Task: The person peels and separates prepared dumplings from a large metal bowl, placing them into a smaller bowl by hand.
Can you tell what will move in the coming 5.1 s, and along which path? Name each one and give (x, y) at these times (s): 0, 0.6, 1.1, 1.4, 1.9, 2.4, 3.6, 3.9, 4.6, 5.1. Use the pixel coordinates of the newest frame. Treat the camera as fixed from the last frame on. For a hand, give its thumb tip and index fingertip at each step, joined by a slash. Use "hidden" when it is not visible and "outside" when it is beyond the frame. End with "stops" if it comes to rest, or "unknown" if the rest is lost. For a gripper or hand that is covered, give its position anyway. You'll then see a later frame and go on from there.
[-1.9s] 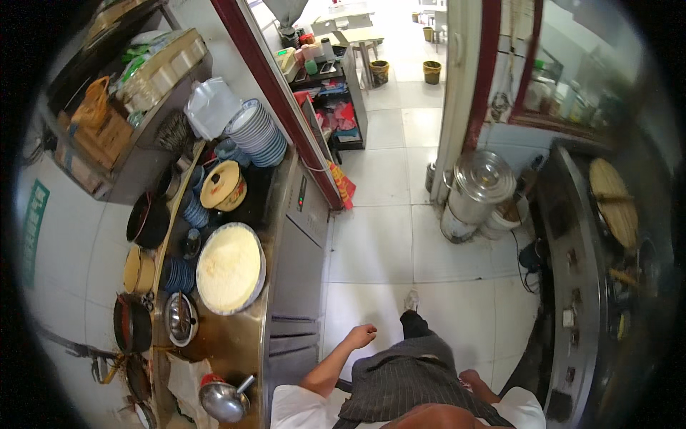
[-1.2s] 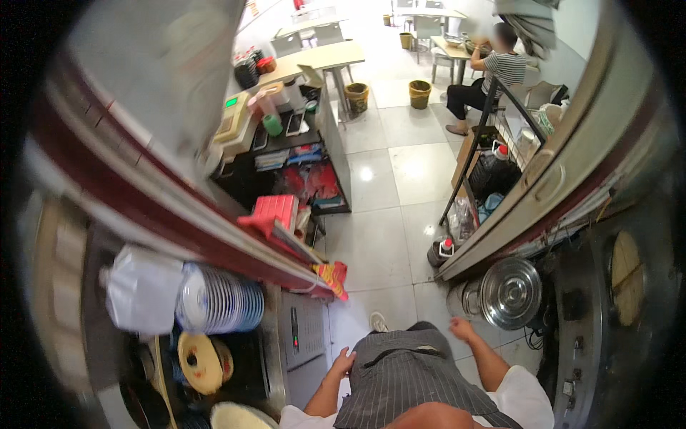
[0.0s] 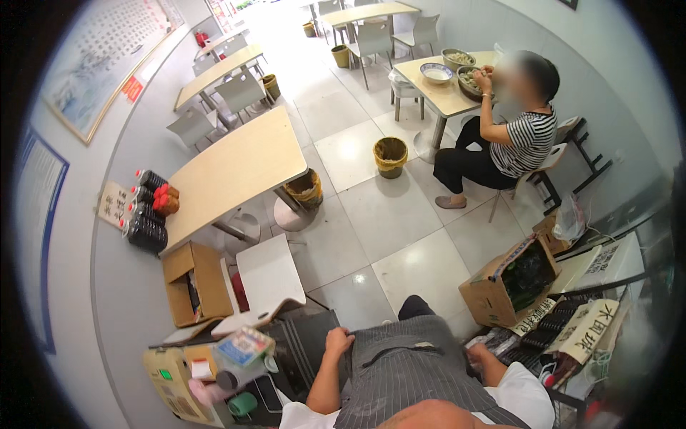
left hand: (354, 338)/(348, 337) (333, 219)/(330, 222) (339, 84)/(339, 84) (340, 57)/(340, 56) (366, 42)/(369, 42) (395, 38)/(402, 37) (425, 54)/(427, 57) (428, 65)/(430, 69) (456, 57)/(457, 60) (468, 64)/(472, 65)
right hand: (463, 353)/(463, 355) (386, 206)/(388, 210) (348, 82)/(346, 85) (364, 59)/(361, 61) (375, 49)/(378, 51) (393, 79)/(397, 81) (412, 81)/(413, 88) (416, 87)/(418, 94) (421, 59)/(425, 62) (452, 64)/(460, 66)

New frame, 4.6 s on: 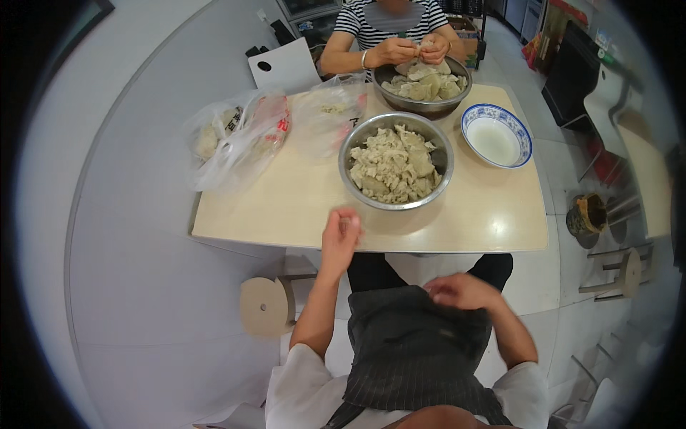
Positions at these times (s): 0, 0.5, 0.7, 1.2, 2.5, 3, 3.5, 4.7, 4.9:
steel bowl of torn dough pieces: (396, 162) (388, 165) (371, 171) stops
pale flat dough piece: hidden (406, 165) (394, 172) (398, 168) (397, 164) (391, 169) (406, 168) (401, 169) (390, 167)
left hand: (358, 219)/(358, 217) (346, 183)/(336, 175) (325, 187)/(314, 174) (383, 169)/(382, 165) (371, 158)/(367, 154) (379, 172)/(374, 166) (353, 164)/(354, 157) (355, 156)/(351, 154) (390, 170)/(387, 163)
right hand: (437, 294)/(429, 285) (411, 179)/(400, 159) (404, 183)/(387, 166) (391, 179)/(387, 162) (394, 175)/(397, 159) (394, 181)/(397, 164) (393, 177)/(399, 165) (394, 176)/(400, 165) (388, 173)/(397, 158)

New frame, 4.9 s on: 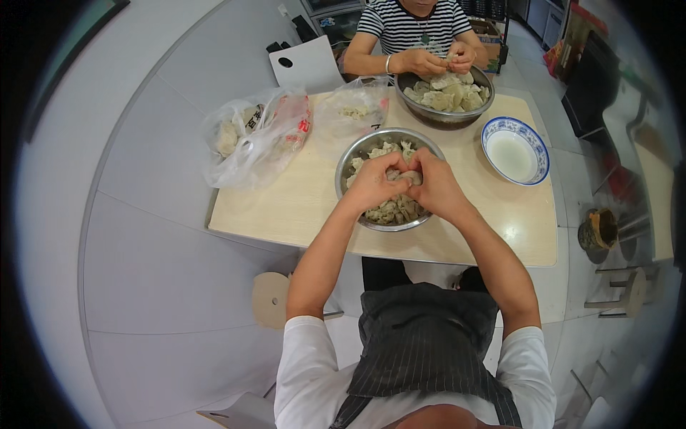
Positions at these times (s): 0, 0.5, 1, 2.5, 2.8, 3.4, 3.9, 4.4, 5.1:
left hand: (408, 180)/(406, 173) (399, 179)/(395, 175) (398, 182)/(397, 175) (386, 168)/(390, 165) (388, 167)/(389, 161) (399, 176)/(397, 171) (385, 174)/(381, 170) (381, 171)/(379, 167) (407, 186)/(406, 173)
right hand: (407, 184)/(416, 169) (404, 188)/(414, 172) (405, 191)/(411, 175) (407, 183)/(408, 171) (414, 178)/(414, 168) (408, 184)/(413, 174) (413, 177)/(414, 173) (404, 177)/(405, 177) (403, 176)/(411, 187)

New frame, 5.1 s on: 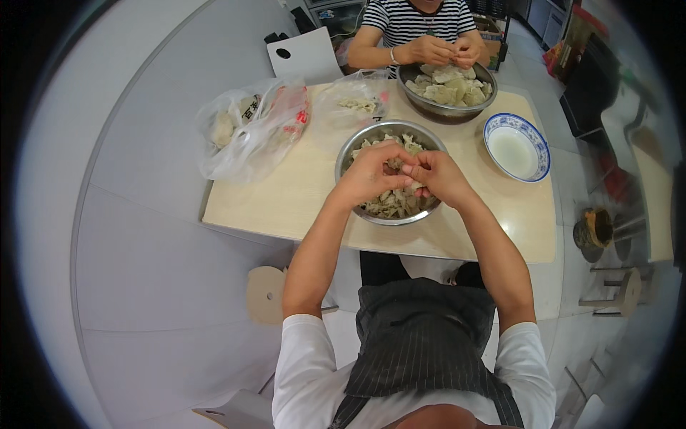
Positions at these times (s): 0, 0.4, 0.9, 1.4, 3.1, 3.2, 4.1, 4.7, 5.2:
steel bowl of torn dough pieces: (391, 173) (391, 173) (391, 173) (391, 173) (418, 183) stops
pale flat dough piece: (414, 180) (412, 178) (405, 168) (409, 165) hidden hidden hidden hidden hidden
left hand: (409, 179)/(409, 166) (397, 168)/(395, 161) (396, 176)/(396, 162) (398, 166)/(396, 161) (399, 170)/(402, 153) (400, 170)/(403, 153) (396, 153)/(394, 145) (397, 194)/(399, 169) (427, 177)/(425, 155)
right hand: (405, 169)/(412, 181) (403, 165)/(409, 175) (406, 171)/(408, 163) (406, 167)/(409, 162) (445, 175)/(437, 163) (447, 175)/(438, 164) (430, 165)/(432, 157) (441, 182)/(434, 162) (431, 187)/(435, 154)

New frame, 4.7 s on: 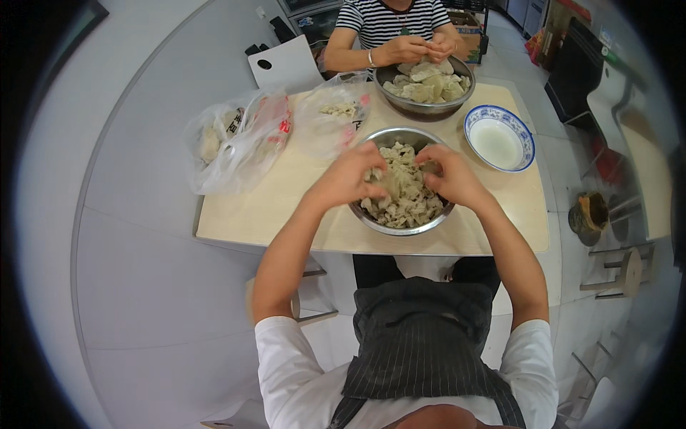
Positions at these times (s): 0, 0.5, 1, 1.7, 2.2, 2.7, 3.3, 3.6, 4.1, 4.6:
pale flat dough piece: hidden (420, 166) (408, 165) (397, 158) (426, 152) (420, 163) (420, 166) (403, 171) stops
left hand: (382, 194)/(382, 170) (410, 176)/(407, 153) (397, 173)/(394, 167) (378, 164)/(374, 163) (381, 159)/(375, 152) (397, 169)/(403, 159) (371, 156)/(373, 149) (397, 176)/(392, 173) (389, 173)/(388, 166) (393, 170)/(392, 164)
right hand: (426, 180)/(417, 160) (415, 185)/(417, 152) (402, 177)/(403, 164) (407, 146)/(401, 146) (418, 152)/(419, 136) (403, 171)/(411, 169) (411, 166)/(414, 171) (401, 173)/(405, 176) (405, 162)/(411, 174) (401, 174)/(409, 181)

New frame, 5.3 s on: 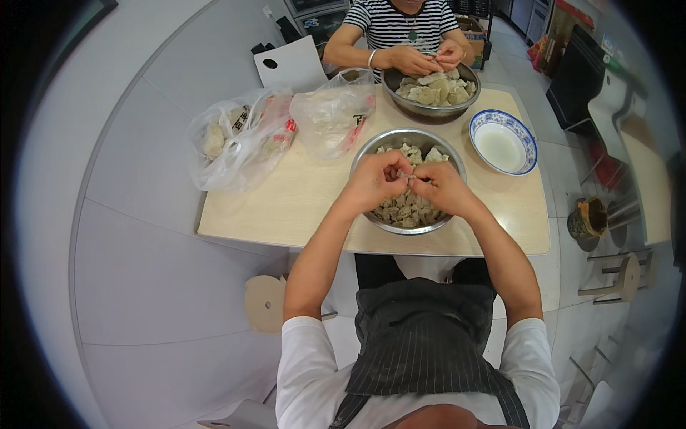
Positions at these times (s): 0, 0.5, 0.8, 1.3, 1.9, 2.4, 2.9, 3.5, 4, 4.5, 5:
pale flat dough piece: hidden (417, 180) (416, 172) (423, 152) (429, 164) (429, 161) (429, 169) (427, 172) (415, 173) stops
left hand: (403, 183)/(408, 173) (411, 188)/(412, 163) (405, 187)/(401, 177) (388, 170)/(383, 165) (408, 171)/(406, 168) (408, 179)/(408, 157) (384, 164)/(381, 162) (373, 156)/(373, 151) (399, 171)/(399, 169) (402, 178)/(400, 172) (415, 181)/(417, 164)
right hand: (414, 182)/(419, 187) (415, 161)/(415, 164) (405, 186)/(409, 168) (415, 155)/(421, 145) (413, 175)/(416, 169) (415, 162)/(418, 155) (419, 177)/(416, 169) (414, 177)/(419, 172) (412, 180)/(416, 176) (413, 180)/(419, 174) (418, 171)/(422, 173)

